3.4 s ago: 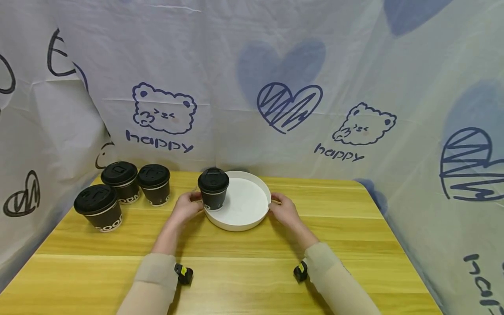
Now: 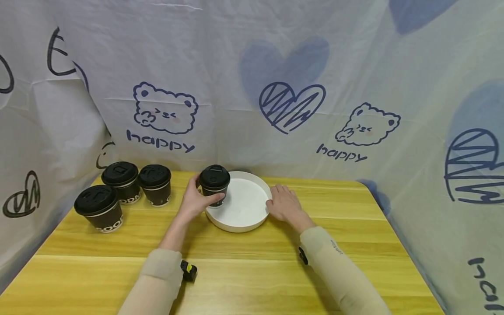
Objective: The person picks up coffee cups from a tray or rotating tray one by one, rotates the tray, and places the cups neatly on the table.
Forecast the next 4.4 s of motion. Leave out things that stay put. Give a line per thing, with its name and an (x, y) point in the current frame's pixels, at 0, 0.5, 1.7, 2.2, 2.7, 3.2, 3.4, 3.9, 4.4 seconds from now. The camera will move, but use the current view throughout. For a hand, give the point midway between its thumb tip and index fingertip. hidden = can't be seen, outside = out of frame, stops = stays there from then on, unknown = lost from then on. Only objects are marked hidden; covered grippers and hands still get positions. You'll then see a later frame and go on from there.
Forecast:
black lidded coffee cup: (215, 186) (215, 185) (212, 180) (202, 182) (187, 189) (171, 198) (163, 201) (146, 204) (140, 208)
left hand: (211, 182) (214, 183) (213, 180) (203, 181) (187, 187) (173, 195) (166, 198) (153, 201) (146, 203)

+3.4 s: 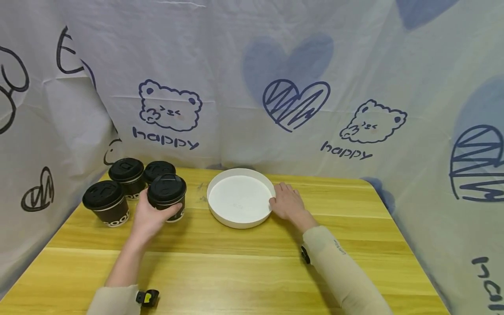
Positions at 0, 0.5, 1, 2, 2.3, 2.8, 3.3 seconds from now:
black lidded coffee cup: (168, 197) (151, 200) (145, 204) stops
left hand: (170, 194) (157, 197) (151, 199) (144, 201) (144, 203) (139, 208) (127, 194)

